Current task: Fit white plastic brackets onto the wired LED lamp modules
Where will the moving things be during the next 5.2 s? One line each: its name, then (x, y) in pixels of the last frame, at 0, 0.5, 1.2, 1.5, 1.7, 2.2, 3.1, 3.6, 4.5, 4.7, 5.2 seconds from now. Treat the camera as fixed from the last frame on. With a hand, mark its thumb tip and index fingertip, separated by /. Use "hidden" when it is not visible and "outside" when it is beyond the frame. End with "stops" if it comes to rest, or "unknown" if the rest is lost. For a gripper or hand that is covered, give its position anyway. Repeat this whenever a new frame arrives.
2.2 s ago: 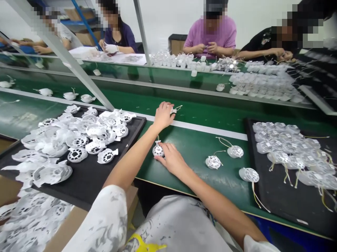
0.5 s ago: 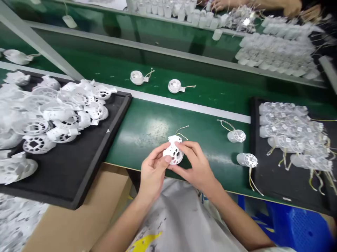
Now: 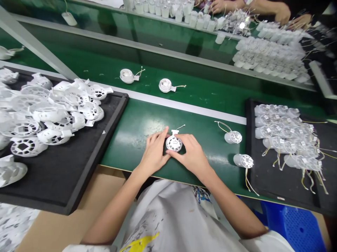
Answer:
wired LED module: (174, 143) (176, 144) (125, 75) stops
white plastic bracket: (174, 143) (176, 144) (125, 77) stops
wired LED module: (234, 137) (234, 137) (211, 138) (185, 151) (185, 152) (185, 152) (181, 149) stops
white plastic bracket: hidden hidden hidden hidden hidden hidden hidden hidden hidden (168, 109) (183, 121)
white plastic bracket: hidden hidden hidden hidden hidden hidden hidden hidden (106, 124) (132, 122) (147, 110)
left hand: (171, 150)/(168, 126) (172, 145)/(174, 134) (192, 117)/(193, 96) (187, 159)/(186, 137) (186, 159)/(185, 136) (185, 158)/(187, 139) (184, 154)/(184, 142) (59, 117)/(19, 101) (115, 134)/(102, 123) (142, 133)/(140, 122) (150, 116)/(145, 101)
right hand: (168, 150)/(172, 136) (167, 150)/(172, 138) (209, 139)/(211, 134) (192, 144)/(189, 147) (188, 142)/(186, 146) (185, 139)/(189, 145) (180, 149)/(179, 147) (179, 149)/(179, 148) (177, 145)/(177, 141) (158, 128)/(153, 116) (202, 87)/(211, 75)

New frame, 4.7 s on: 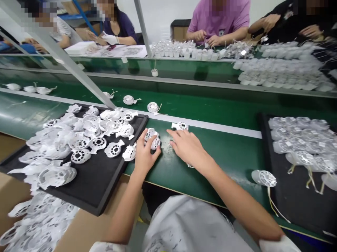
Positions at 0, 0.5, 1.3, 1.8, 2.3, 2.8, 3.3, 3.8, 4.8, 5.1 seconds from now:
wired LED module: (194, 161) (194, 161) (194, 161) (194, 161) (195, 160) (202, 163) (216, 118) (199, 117) stops
wired LED module: (264, 178) (264, 178) (264, 178) (264, 178) (264, 178) (264, 178) (260, 175) (208, 171) stops
white plastic bracket: (181, 127) (194, 136) (217, 152) (215, 164) (195, 157) (205, 162) (219, 118) (199, 118) stops
white plastic bracket: (152, 138) (163, 128) (164, 130) stops
left hand: (159, 147)/(158, 137) (166, 133)/(162, 121) (149, 155)/(146, 147) (194, 167)/(193, 148) (194, 169)/(190, 145) (199, 162)/(199, 156) (219, 122)/(216, 111) (210, 179)/(209, 157) (212, 181)/(213, 165) (158, 162)/(153, 149)
right hand: (173, 143)/(169, 132) (211, 106)/(218, 96) (223, 148)/(222, 142) (215, 176)/(213, 157) (191, 169)/(192, 154) (192, 172)/(197, 157) (256, 171)/(267, 162) (217, 175)/(216, 165) (213, 175)/(210, 172) (213, 176)/(210, 172)

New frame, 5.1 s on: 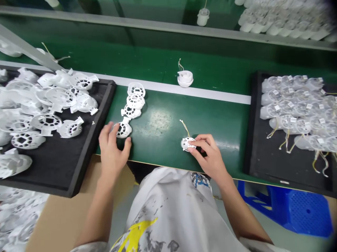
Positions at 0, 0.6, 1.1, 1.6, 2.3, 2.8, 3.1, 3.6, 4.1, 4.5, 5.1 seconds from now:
wired LED module: (188, 144) (190, 145) (192, 145) (195, 145) (231, 147) (295, 45) (308, 18) stops
white plastic bracket: (123, 130) (193, 150) (191, 144) (193, 144) (226, 145) (288, 47) (311, 22) stops
left hand: (131, 139)/(121, 125) (192, 155)/(191, 139) (186, 152)/(185, 127) (185, 152)/(186, 130) (204, 142)/(203, 135) (225, 86)/(229, 68) (281, 128)/(297, 107) (286, 134)/(309, 109) (279, 137)/(298, 114) (299, 143)/(303, 124) outside/(307, 143)
right hand: (192, 148)/(189, 144) (187, 156)/(192, 137) (185, 154)/(186, 138) (185, 153)/(188, 136) (192, 156)/(201, 136) (306, 121)/outside (305, 137)/(324, 129) (295, 133)/(307, 123) (295, 135)/(303, 123) (309, 142)/(318, 125) (318, 154)/(301, 139)

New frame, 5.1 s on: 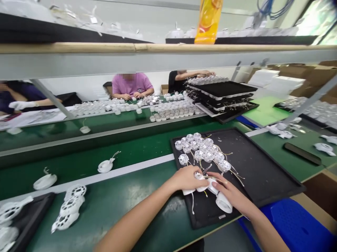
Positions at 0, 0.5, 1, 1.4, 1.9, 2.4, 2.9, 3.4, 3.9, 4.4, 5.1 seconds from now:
wired LED module: hidden hidden hidden hidden (192, 197) (192, 197) (172, 224) (176, 233) outside outside (98, 247)
wired LED module: hidden hidden hidden (189, 222) (161, 219) (149, 209) (138, 199) stops
wired LED module: hidden hidden hidden (189, 199) (161, 197) (153, 185) (150, 185) stops
wired LED module: hidden hidden (232, 185) (163, 164) (153, 170) stops
wired LED module: hidden hidden (230, 203) (199, 191) (168, 178) stops
wired LED module: hidden (186, 154) (186, 154) (186, 154) (182, 150) (174, 150) (167, 163) stops
left hand: (211, 185)/(204, 178) (219, 189)/(215, 179) (215, 212)/(216, 190) (190, 230)/(197, 209) (163, 223)/(172, 202) (159, 204)/(162, 183) (169, 236)/(179, 217) (178, 245)/(173, 214) outside/(153, 236) outside outside/(98, 239)
right hand: (213, 183)/(208, 174) (211, 197)/(209, 186) (231, 184)/(230, 177) (161, 172)/(162, 160) (178, 158)/(174, 149) (173, 155)/(174, 146) (188, 199)/(185, 191) (181, 236)/(180, 222) (163, 239)/(165, 239) outside/(98, 241) (106, 228)/(104, 221)

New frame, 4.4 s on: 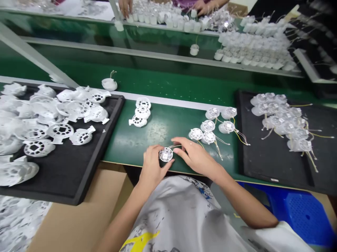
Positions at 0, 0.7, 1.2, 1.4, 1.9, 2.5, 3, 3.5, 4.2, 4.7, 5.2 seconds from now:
white plastic bracket: (142, 111) (142, 111) (142, 111) (142, 111) (142, 110) (181, 144) (167, 138) (162, 138) (178, 90) (144, 85) (144, 85)
white plastic bracket: (138, 121) (138, 121) (138, 121) (138, 121) (137, 120) (128, 128) stops
wired LED module: (166, 155) (164, 146) (162, 145) (162, 142) (162, 140) (162, 140) (160, 140) (161, 138) (178, 90) (144, 84) (144, 84)
wired LED module: (195, 134) (195, 134) (195, 134) (195, 134) (195, 134) (195, 134) (195, 134) (195, 134) (199, 128) (182, 138) (182, 139)
left hand: (171, 159)/(165, 149) (163, 152)/(165, 141) (164, 150)/(164, 141) (165, 147)/(164, 137) (144, 121)/(134, 111) (152, 146)/(150, 129) (165, 147)/(162, 129) (165, 148)/(157, 124) (181, 95)/(180, 85) (185, 142)/(191, 132) (182, 144)/(190, 132)
right hand: (177, 149)/(171, 142) (178, 137)/(174, 132) (163, 149)/(161, 145) (164, 144)/(160, 143) (136, 115)/(142, 101) (175, 147)/(178, 134) (166, 147)/(167, 132) (160, 148)/(159, 136) (196, 130)/(201, 123) (192, 143)/(191, 142) (193, 144)/(192, 150)

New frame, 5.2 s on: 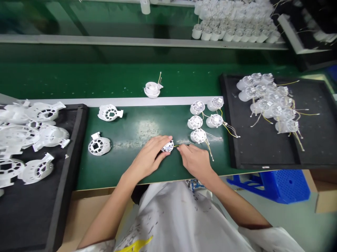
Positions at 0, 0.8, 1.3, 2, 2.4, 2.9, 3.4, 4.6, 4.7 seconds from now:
white plastic bracket: (100, 145) (100, 145) (100, 147) (146, 152) (146, 153) (159, 87) (131, 91) stops
white plastic bracket: (109, 113) (109, 113) (109, 113) (109, 113) (109, 113) (109, 113) (109, 113) (160, 156) (162, 149)
wired LED module: (167, 146) (146, 158) (140, 156) (142, 154) (143, 155) (158, 86) (130, 90) stops
wired LED module: (199, 136) (199, 136) (199, 136) (199, 136) (199, 136) (198, 135) (169, 156) hidden hidden
left hand: (168, 153)/(174, 138) (152, 162)/(150, 148) (108, 154)/(92, 143) (151, 159)/(135, 138) (148, 163)/(145, 142) (166, 94)/(159, 82) (168, 164)/(169, 146) (150, 161)/(157, 157) (147, 159)/(147, 149)
right hand: (181, 149)/(181, 154) (147, 162)/(146, 155) (151, 153)/(146, 150) (144, 162)/(142, 147) (144, 162)/(145, 147) (198, 141)/(201, 134) (180, 156)/(172, 151) (157, 170)/(155, 148) (158, 161)/(156, 143)

